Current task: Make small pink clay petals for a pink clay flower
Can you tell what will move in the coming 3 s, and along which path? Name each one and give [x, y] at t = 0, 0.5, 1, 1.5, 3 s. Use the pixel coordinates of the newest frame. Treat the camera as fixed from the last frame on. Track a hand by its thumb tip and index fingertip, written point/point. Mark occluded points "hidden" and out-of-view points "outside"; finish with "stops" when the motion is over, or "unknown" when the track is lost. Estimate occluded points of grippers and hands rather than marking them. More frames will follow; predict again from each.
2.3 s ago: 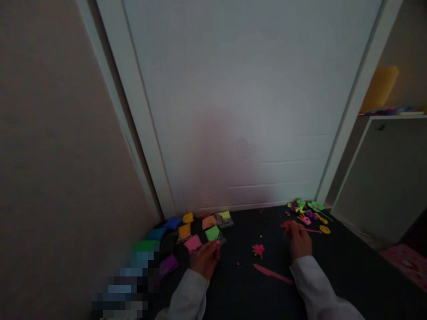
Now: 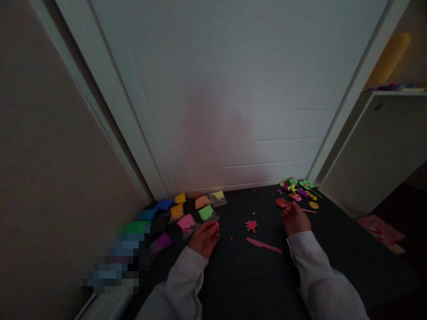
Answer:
right hand: [292, 203]/[291, 205] [292, 203]/[290, 205] [291, 202]/[289, 205] [291, 203]/[289, 205] [301, 204]/[297, 208]

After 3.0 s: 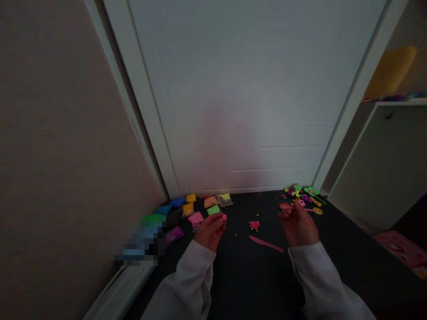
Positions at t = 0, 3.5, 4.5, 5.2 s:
small pink clay rosebud: [224, 217] [224, 176] stops
long pink ball-tipped sculpting tool: [300, 208] [245, 180] hidden hidden
left hand: [224, 221]/[222, 216] [226, 181]/[220, 174] stops
right hand: [297, 203]/[294, 207] [249, 180]/[244, 192] unknown

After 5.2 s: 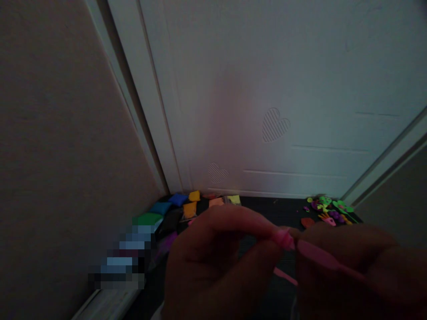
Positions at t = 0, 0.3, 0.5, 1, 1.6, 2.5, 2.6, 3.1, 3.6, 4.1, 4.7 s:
small pink clay rosebud: [285, 237] [283, 234] [263, 214] [245, 189] [247, 189] [253, 194] [255, 205] [256, 273] [255, 279] stops
long pink ball-tipped sculpting tool: hidden hidden hidden [359, 244] [356, 247] [379, 266] [393, 290] [289, 267] [283, 255] [267, 264] [264, 265]
left hand: [282, 244]/[272, 232] [278, 243]/[266, 231] [260, 220]/[255, 212] [242, 198]/[241, 190] [241, 195]/[242, 184] [249, 202]/[247, 195] [251, 211]/[249, 204] [256, 278]/[259, 265] [252, 283]/[252, 272] [253, 281]/[253, 277] [251, 280]/[253, 278]

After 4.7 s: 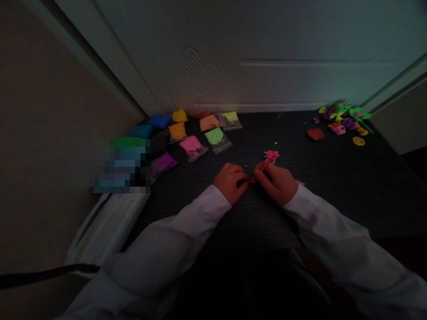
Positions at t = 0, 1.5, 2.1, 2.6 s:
long pink ball-tipped sculpting tool: [263, 169] [272, 162] [260, 170] [276, 159]
left hand: [249, 182]/[250, 181] [248, 183]/[248, 181] [248, 183]/[248, 181] [242, 178]/[242, 176]
right hand: [257, 174]/[255, 173] [265, 168]/[263, 168] [254, 177]/[252, 177] [266, 165]/[263, 164]

